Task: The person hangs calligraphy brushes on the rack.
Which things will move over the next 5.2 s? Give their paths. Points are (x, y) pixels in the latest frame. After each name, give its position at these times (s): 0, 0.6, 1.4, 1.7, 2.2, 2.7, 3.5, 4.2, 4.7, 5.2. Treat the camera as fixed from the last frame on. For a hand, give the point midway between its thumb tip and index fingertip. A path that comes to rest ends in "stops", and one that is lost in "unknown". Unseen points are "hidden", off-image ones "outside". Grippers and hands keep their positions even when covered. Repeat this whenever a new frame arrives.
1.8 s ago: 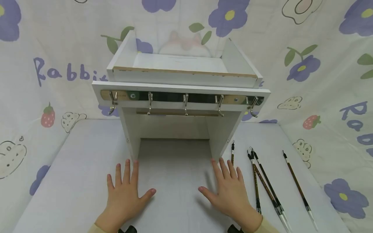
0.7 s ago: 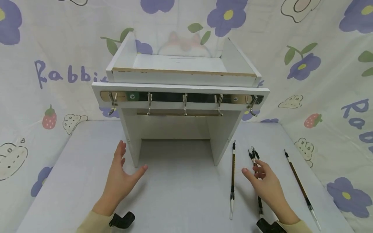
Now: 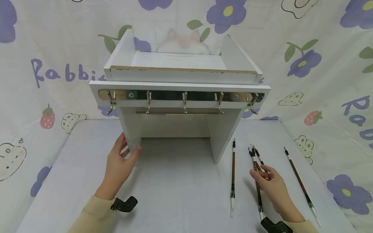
dark brown calligraphy brush with thick black cap: (258, 184) (248, 181) (247, 180) (249, 180) (250, 177) (257, 163) (260, 158) (261, 159) (258, 157) (257, 154)
right hand: (253, 163) (247, 167) (246, 168) (246, 169) (246, 166) (252, 154) (253, 155) (251, 156) (248, 155) (247, 154)

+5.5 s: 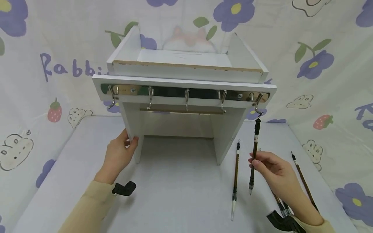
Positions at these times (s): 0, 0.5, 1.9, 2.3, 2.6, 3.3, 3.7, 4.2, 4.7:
dark brown calligraphy brush with thick black cap: (255, 155) (255, 157) (254, 156) (251, 154) (245, 152) (243, 145) (239, 143) stops
right hand: (249, 156) (250, 158) (250, 156) (247, 154) (242, 151) (238, 145) (241, 145) (247, 147) (262, 156)

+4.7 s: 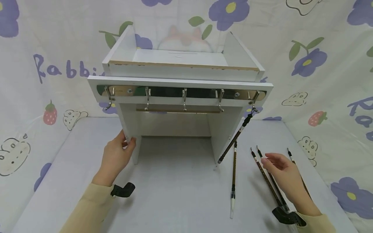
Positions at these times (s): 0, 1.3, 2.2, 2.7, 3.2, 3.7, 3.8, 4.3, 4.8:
reddish-brown calligraphy brush: (302, 182) (302, 182) (295, 177) (288, 178) (288, 177) (287, 170) (285, 168) (284, 164) (280, 163)
right hand: (259, 154) (289, 159) (286, 162) (283, 169) (282, 169) (279, 161) (277, 159) (274, 152) (271, 151)

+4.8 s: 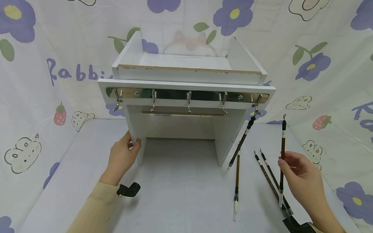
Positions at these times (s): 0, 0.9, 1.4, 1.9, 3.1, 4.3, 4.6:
reddish-brown calligraphy brush: (282, 162) (265, 153) (247, 153) (239, 153) (238, 152) (218, 142) (215, 141)
right hand: (275, 154) (260, 152) (243, 152) (237, 151) (235, 150) (215, 145) (213, 143)

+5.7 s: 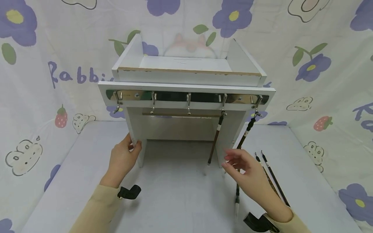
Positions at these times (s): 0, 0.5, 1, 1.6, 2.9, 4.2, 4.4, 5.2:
slim black calligraphy brush: (276, 183) (276, 183) (276, 183) (276, 183) (275, 182) (278, 172) (278, 168) (275, 162)
right hand: (224, 155) (244, 163) (259, 167) (270, 169) (271, 175) (271, 165) (271, 162) (268, 158)

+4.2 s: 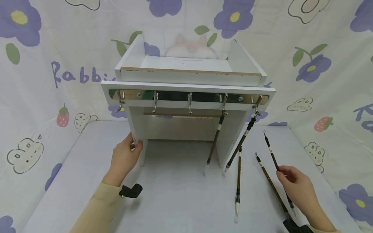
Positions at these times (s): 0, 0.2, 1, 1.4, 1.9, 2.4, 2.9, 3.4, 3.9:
slim black calligraphy brush: (279, 171) (278, 167) (275, 160) (253, 157) (232, 152) (222, 148) (216, 146) (213, 145) (212, 143)
right hand: (271, 165) (271, 162) (269, 158) (251, 157) (232, 152) (223, 150) (218, 149) (217, 148) (216, 146)

